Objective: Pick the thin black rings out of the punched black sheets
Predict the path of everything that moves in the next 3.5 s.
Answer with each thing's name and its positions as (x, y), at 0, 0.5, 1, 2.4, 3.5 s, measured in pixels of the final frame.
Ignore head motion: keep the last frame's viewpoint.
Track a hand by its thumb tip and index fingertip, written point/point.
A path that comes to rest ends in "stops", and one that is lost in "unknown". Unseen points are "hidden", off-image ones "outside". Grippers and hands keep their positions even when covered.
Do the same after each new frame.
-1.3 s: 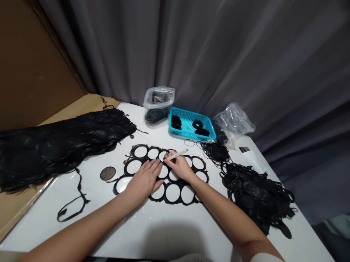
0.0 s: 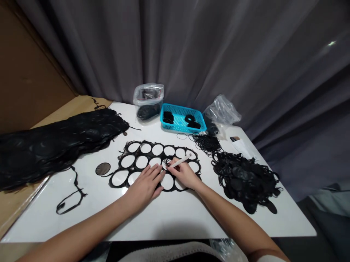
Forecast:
white pen-shaped picking tool: (181, 161) (173, 181) (183, 159) (176, 181) (196, 160)
small bunch of thin black rings: (168, 162) (167, 164) (170, 161) (167, 164) (175, 171)
left hand: (162, 185)/(167, 173) (161, 185)/(166, 173) (162, 185)/(167, 173) (162, 185)/(167, 173) (169, 167)/(171, 167)
right hand: (168, 167)/(173, 170) (170, 171)/(167, 173) (171, 165)/(175, 167) (169, 175)/(166, 177) (182, 165)/(185, 166)

